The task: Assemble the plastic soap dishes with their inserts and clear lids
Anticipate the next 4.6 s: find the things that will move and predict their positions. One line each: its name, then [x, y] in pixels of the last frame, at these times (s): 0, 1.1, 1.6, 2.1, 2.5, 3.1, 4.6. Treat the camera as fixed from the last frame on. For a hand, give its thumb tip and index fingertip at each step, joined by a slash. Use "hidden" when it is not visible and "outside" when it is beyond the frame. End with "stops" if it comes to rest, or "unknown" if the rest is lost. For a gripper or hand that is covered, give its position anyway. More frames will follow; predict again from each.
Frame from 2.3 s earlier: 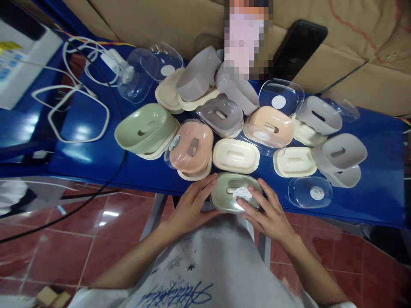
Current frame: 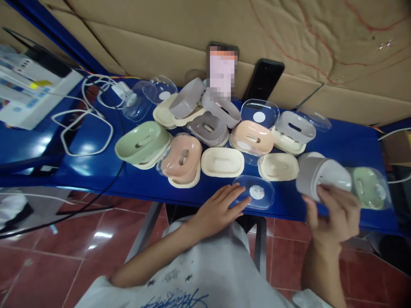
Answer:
gray soap dish insert: [326, 178] [217, 184] [218, 187] [218, 188] [220, 190] [300, 169] [344, 137]
clear lid with sticker: [253, 192] [261, 197] [259, 195] [221, 187] [220, 189] [303, 167] [347, 134]
clear lid with sticker: [249, 150] [249, 150] [249, 150] [249, 150] [249, 150] [249, 150] [236, 173]
left hand: [238, 211]/[246, 201] [203, 200]/[208, 193] [205, 202]/[208, 193] [210, 204]/[203, 182] [210, 204]/[209, 182] [216, 200]/[224, 186] [222, 167]/[225, 161]
right hand: [305, 189]/[316, 182] [218, 207]/[204, 201] [249, 211]/[248, 194] [222, 206]/[220, 186] [221, 207]/[218, 189] [293, 186]/[316, 167] [268, 192]/[278, 174]

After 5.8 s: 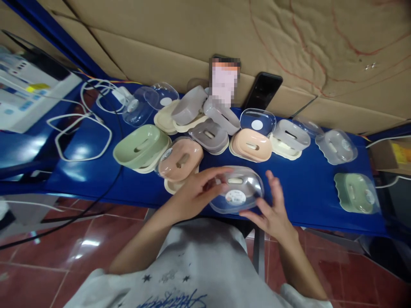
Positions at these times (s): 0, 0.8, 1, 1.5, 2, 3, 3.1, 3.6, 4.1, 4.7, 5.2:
gray soap dish insert: [238, 184] [234, 182] [234, 183] [296, 177] [302, 177] stops
clear lid with sticker: [236, 193] [235, 181] [235, 182] [298, 176] [304, 176] stops
peach soap dish insert: [252, 145] [252, 145] [252, 145] [252, 145] [255, 152] [245, 180] [248, 177] [257, 153] [257, 163] [274, 200] [257, 189]
cream soap dish base: [243, 157] [243, 157] [243, 157] [243, 157] [243, 157] [243, 157] [243, 157] [243, 157] [242, 148] [258, 184] [241, 186]
clear lid with sticker: [176, 160] [176, 160] [176, 160] [177, 159] [194, 174] [226, 189] [227, 188] [224, 188] [221, 185] [216, 168] [216, 168]
left hand: [226, 183]/[231, 168] [224, 198]/[230, 180] [224, 198]/[231, 181] [179, 179]/[165, 156] [185, 197]/[179, 176] [210, 206]/[223, 200] [211, 203]/[223, 198] [213, 203]/[220, 199] [212, 199]/[219, 195] [235, 195]/[250, 186] [223, 204]/[235, 195]
right hand: [242, 208]/[254, 196] [240, 198]/[240, 183] [240, 198]/[239, 183] [285, 194]/[304, 179] [260, 172]/[257, 163] [254, 201]/[249, 190] [256, 198]/[252, 187] [262, 174]/[258, 163] [254, 175]/[253, 163] [275, 220]/[274, 207] [255, 206]/[253, 191]

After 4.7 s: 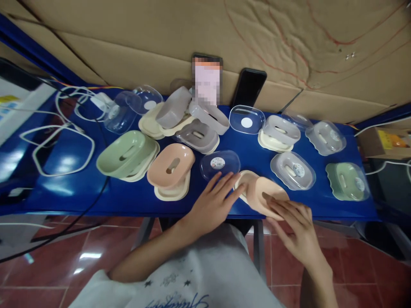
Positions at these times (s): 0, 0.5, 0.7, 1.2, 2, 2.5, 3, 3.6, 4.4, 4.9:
peach soap dish insert: [268, 197] [250, 188] [241, 191] [228, 203] [223, 201] [224, 202] [226, 201] [247, 165] stops
cream soap dish base: [246, 184] [230, 188] hidden hidden hidden hidden hidden hidden hidden hidden
clear lid with sticker: [247, 119] [247, 119] [247, 119] [246, 121] [249, 165] [228, 202] [229, 201] [249, 164] stops
peach soap dish insert: [171, 166] [171, 166] [171, 166] [171, 166] [171, 166] [171, 166] [171, 166] [171, 166] [176, 183] [177, 187]
cream soap dish base: [172, 191] [172, 191] [172, 191] [172, 191] [172, 191] [172, 191] [172, 191] [166, 190] [163, 206] hidden
clear lid with sticker: [220, 166] [220, 166] [220, 166] [220, 166] [220, 166] [220, 166] [220, 166] [207, 167] [216, 162] [216, 162]
left hand: [229, 196]/[242, 185] [217, 206]/[228, 195] [225, 210]/[235, 198] [219, 216]/[226, 206] [215, 217]/[221, 206] [215, 215]/[213, 186] [217, 216]/[215, 190] [181, 200]/[176, 199] [171, 207]/[170, 196] [172, 207]/[171, 200]
right hand: [271, 217]/[268, 204] [250, 205]/[246, 190] [248, 210]/[238, 196] [243, 143]/[244, 135] [252, 186]/[254, 166] [244, 222]/[233, 209] [241, 217]/[234, 206] [217, 190]/[205, 175] [187, 196]/[183, 196] [200, 197]/[185, 192]

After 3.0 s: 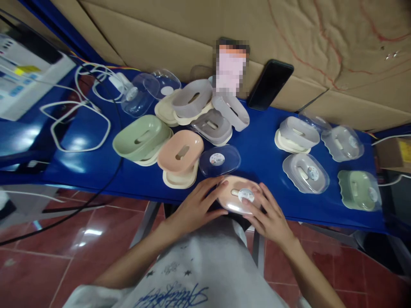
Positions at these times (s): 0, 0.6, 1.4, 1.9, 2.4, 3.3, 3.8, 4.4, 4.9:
peach soap dish insert: [240, 195] [265, 160] stops
clear lid with sticker: [242, 195] [269, 158] stops
peach soap dish insert: [181, 151] [181, 151] [190, 171] [189, 176] [180, 175] [211, 179] [240, 157] stops
cream soap dish base: [180, 179] [182, 175] [183, 190] hidden hidden hidden hidden hidden hidden
clear lid with sticker: [220, 161] [221, 159] [230, 155] [230, 155] [225, 165] [210, 177] [240, 154] stops
green soap dish insert: [141, 139] [141, 139] [141, 139] [141, 139] [141, 139] [141, 139] [171, 152] [196, 176] [196, 176]
cream soap dish base: [149, 161] [149, 161] [149, 161] [149, 161] [149, 161] [149, 161] [181, 167] hidden hidden
left hand: [225, 209]/[227, 182] [191, 190]/[187, 188] [181, 195]/[182, 184] [181, 195]/[181, 188] [167, 192]/[168, 183] [187, 191]/[181, 166] [168, 175]/[177, 163] [181, 167]/[185, 156] [197, 134]/[197, 125]
right hand: [248, 213]/[243, 201] [226, 183]/[217, 167] [199, 186]/[194, 185] [210, 188]/[195, 181] [228, 183]/[224, 165] [217, 195]/[207, 182] [212, 193]/[202, 176] [204, 194]/[198, 182] [206, 194]/[201, 179]

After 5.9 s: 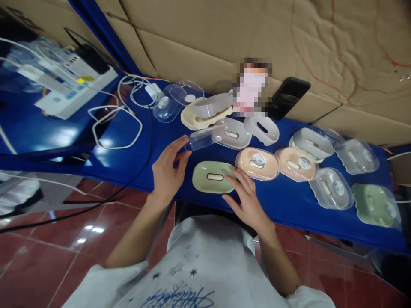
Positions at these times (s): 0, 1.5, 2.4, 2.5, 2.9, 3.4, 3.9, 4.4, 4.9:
green soap dish insert: [214, 177] [211, 185] [215, 188] [216, 187] [216, 188] [218, 188] [382, 179] [350, 166] [341, 164]
clear lid with sticker: [205, 137] [213, 185] [217, 188] [218, 188] [218, 188] [220, 187] [387, 178] [353, 165] [347, 165]
left hand: [190, 153]/[190, 141] [202, 199]/[203, 185] [209, 202]/[208, 178] [208, 202]/[207, 178] [210, 203]/[210, 175] [213, 206]/[213, 175] [222, 182]/[227, 175] [219, 178]/[226, 174] [231, 157]/[237, 143]
right hand: [226, 194]/[225, 174] [227, 204]/[215, 194] [218, 209]/[213, 189] [219, 208]/[213, 189] [220, 206]/[212, 192] [220, 207]/[215, 189] [363, 189]/[399, 179] [344, 175]/[354, 162] [299, 187]/[302, 170]

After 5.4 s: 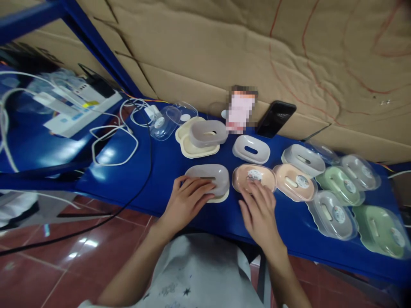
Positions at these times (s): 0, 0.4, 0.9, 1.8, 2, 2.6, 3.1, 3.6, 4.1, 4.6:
gray soap dish insert: [207, 181] [173, 171] [203, 189] [209, 195] [211, 196] [215, 196] [218, 202] [216, 201] [217, 183] [220, 184]
cream soap dish base: [218, 198] [210, 188] hidden hidden hidden hidden hidden hidden hidden hidden
clear lid with sticker: [324, 154] [324, 154] [324, 154] [324, 154] [323, 153] [327, 149] [220, 202] [218, 200] [219, 182] [222, 183]
cream soap dish base: [200, 148] [200, 148] [200, 148] [200, 148] [200, 148] [200, 148] [200, 148] [200, 148] [198, 150] [182, 170]
left hand: [209, 193]/[214, 185] [181, 186]/[184, 177] [204, 207]/[210, 199] [194, 211]/[203, 202] [196, 211]/[204, 205] [202, 211]/[207, 205] [204, 218]/[202, 188] [203, 216]/[202, 189] [189, 166]/[191, 158] [181, 174]/[181, 159]
right hand: [244, 204]/[236, 188] [214, 208]/[211, 197] [214, 212]/[212, 196] [318, 169]/[322, 154] [327, 162]/[331, 150] [328, 164]/[338, 149] [226, 223]/[220, 210] [226, 219]/[215, 208] [220, 207]/[215, 188] [221, 206]/[219, 188]

